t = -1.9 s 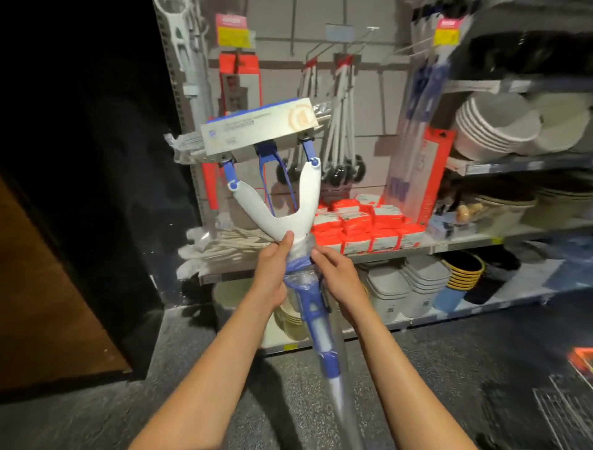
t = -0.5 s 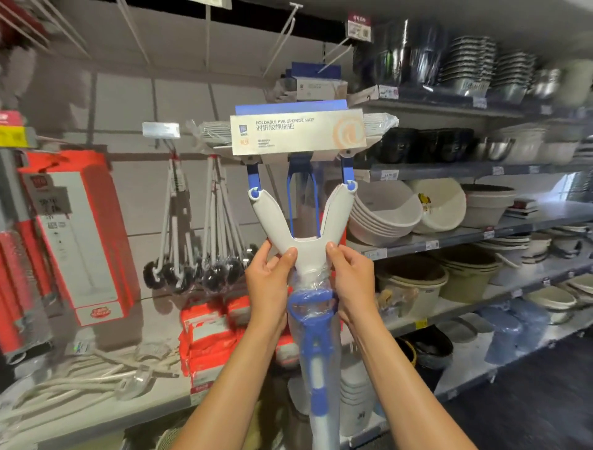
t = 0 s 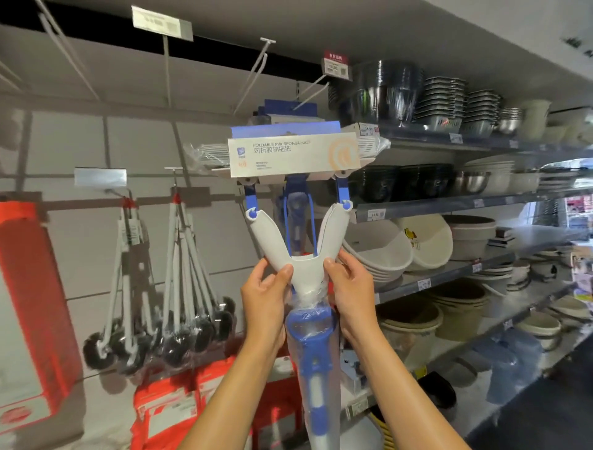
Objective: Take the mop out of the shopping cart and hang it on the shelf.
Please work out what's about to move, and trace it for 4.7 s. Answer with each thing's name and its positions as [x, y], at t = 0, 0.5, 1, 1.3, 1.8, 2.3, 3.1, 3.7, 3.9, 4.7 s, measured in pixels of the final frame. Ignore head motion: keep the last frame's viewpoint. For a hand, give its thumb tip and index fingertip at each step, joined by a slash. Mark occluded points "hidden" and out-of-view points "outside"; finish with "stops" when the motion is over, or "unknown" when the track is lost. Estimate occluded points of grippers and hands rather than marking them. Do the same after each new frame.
blue and white sponge mop: [309, 306] [318, 265] [315, 235] [309, 223] [305, 212] [306, 209] [299, 203] [299, 204] [297, 201] [288, 208]
left hand: [291, 267]/[284, 255] [322, 223]/[312, 213] [337, 196]/[321, 186] [329, 187]/[314, 178] [322, 178]/[307, 167] [330, 174]/[311, 162] [317, 170]/[302, 161] [316, 170]/[301, 162] [313, 168]/[302, 161] [300, 178]/[295, 173]
right hand: [325, 262]/[324, 245] [347, 220]/[358, 204] [356, 194]/[361, 180] [347, 186]/[352, 172] [339, 177]/[348, 163] [342, 175]/[351, 162] [336, 169]/[341, 157] [333, 167]/[337, 157] [329, 167]/[332, 158] [316, 175]/[316, 169]

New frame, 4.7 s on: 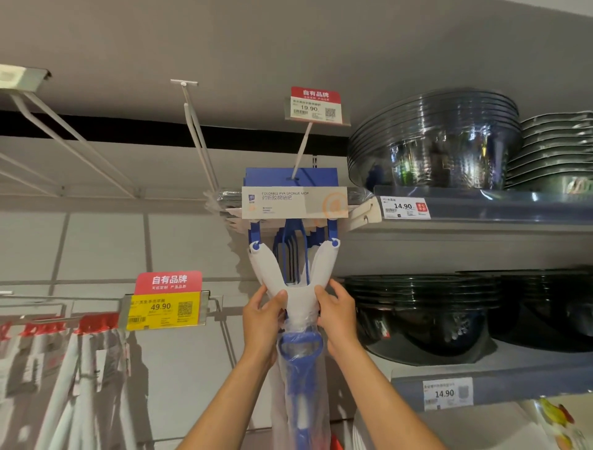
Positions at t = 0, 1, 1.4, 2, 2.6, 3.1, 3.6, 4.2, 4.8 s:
blue and white sponge mop: [300, 329] [311, 338] [311, 338] [311, 338] hidden hidden hidden hidden hidden
left hand: [284, 295]/[279, 284] [283, 364]/[280, 326] outside unknown
right hand: [316, 289]/[320, 276] [321, 352]/[337, 310] outside/[298, 428] unknown

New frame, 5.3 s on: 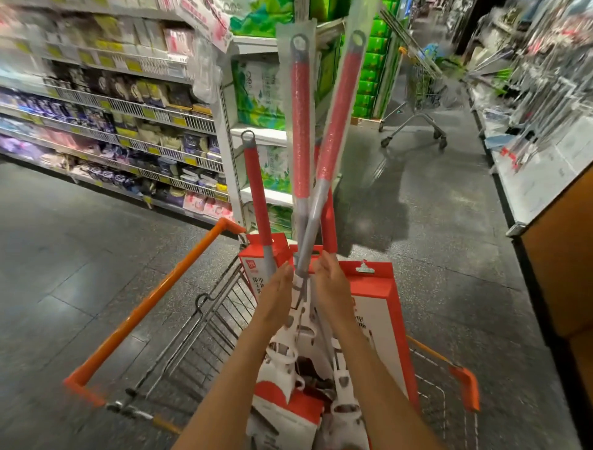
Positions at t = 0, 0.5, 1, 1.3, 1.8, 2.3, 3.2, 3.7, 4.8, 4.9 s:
red and grey sponge mop: [292, 315] [296, 322] [293, 332] [306, 317] [370, 281] [471, 292] outside outside hidden hidden
left hand: [293, 261]/[302, 260] [290, 279]/[301, 295] [283, 301]/[293, 314] [301, 280]/[319, 288] [392, 233]/[391, 279] [468, 281]/[472, 313] [445, 413]/[486, 434] [559, 406]/[568, 408] unknown
right hand: [316, 260]/[307, 254] [302, 255]/[290, 253] [292, 269]/[280, 268] [318, 247]/[308, 248] [334, 345]/[337, 318] [426, 347]/[431, 334] outside outside unknown

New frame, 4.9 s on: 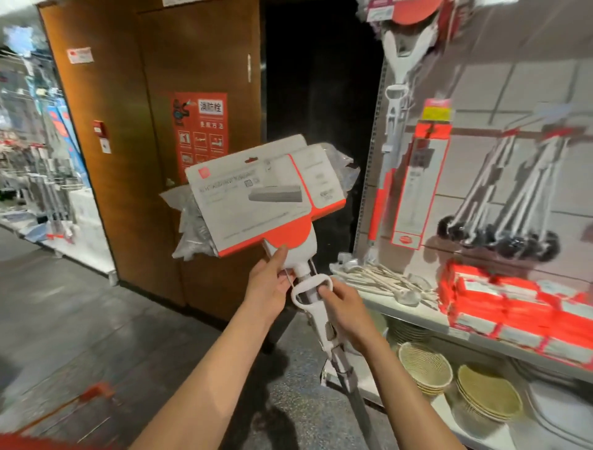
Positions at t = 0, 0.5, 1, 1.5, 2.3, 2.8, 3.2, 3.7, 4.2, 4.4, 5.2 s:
red and grey sponge mop: [324, 327] [380, 289] [399, 234] [444, 191] [522, 164] [542, 123] [533, 111] [566, 88] outside outside [592, 53]
left hand: [287, 248]/[286, 245] [366, 211]/[365, 210] [398, 170]/[404, 176] [441, 171]/[448, 164] [518, 150]/[524, 142] [534, 154]/[544, 166] [522, 137]/[531, 147] [553, 112]/[563, 119] [587, 88]/outside outside [583, 88]/[592, 91]
right hand: [320, 289]/[311, 290] [386, 253]/[373, 251] [411, 207]/[400, 208] [460, 163]/[447, 164] [536, 142]/[526, 139] [560, 98]/[548, 96] [548, 89]/[541, 82] [576, 119]/[561, 118] [587, 149]/[565, 155] [587, 151]/[574, 154] outside

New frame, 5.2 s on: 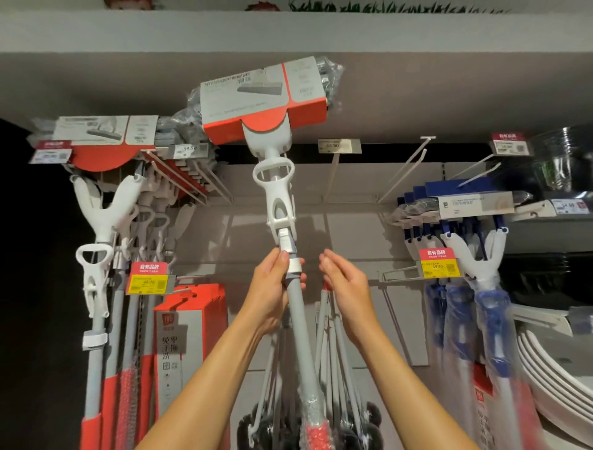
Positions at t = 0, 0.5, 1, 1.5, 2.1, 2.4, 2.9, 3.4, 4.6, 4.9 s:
red and grey sponge mop: [280, 212] [250, 222] [225, 230] [257, 216] [299, 211] [298, 206] [304, 218] [308, 224] [298, 237] [298, 239]
left hand: [287, 252]/[300, 254] [249, 263]/[260, 256] [216, 240]/[223, 229] [248, 222]/[254, 211] [292, 217]/[300, 208] [291, 212]/[300, 204] [297, 222]/[305, 219] [301, 227]/[302, 215] [294, 240]/[293, 230] [293, 242]/[294, 231]
right hand: [321, 261]/[321, 251] [253, 224]/[244, 229] [228, 233]/[220, 234] [262, 214]/[252, 218] [303, 209]/[293, 213] [302, 205]/[292, 209] [307, 216]/[298, 220] [310, 222]/[301, 225] [300, 235]/[292, 235] [302, 237]/[293, 238]

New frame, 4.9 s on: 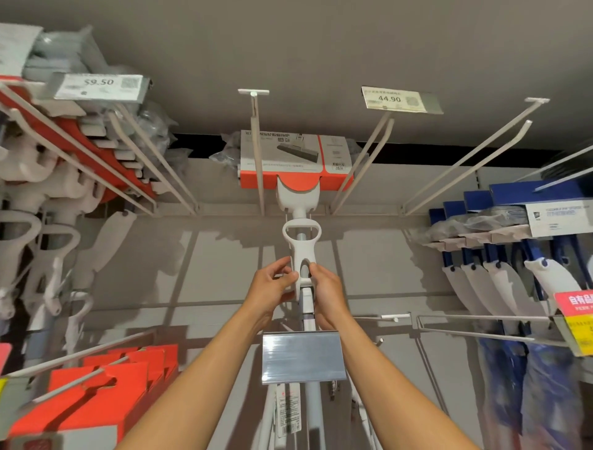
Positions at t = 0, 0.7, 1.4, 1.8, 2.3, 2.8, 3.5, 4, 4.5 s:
left hand: [297, 274]/[296, 256] [293, 274]/[300, 272] [271, 232]/[293, 234] [241, 252]/[237, 205] unknown
right hand: [310, 266]/[295, 267] [314, 276]/[300, 281] [315, 228]/[295, 217] [339, 244]/[331, 206] unknown

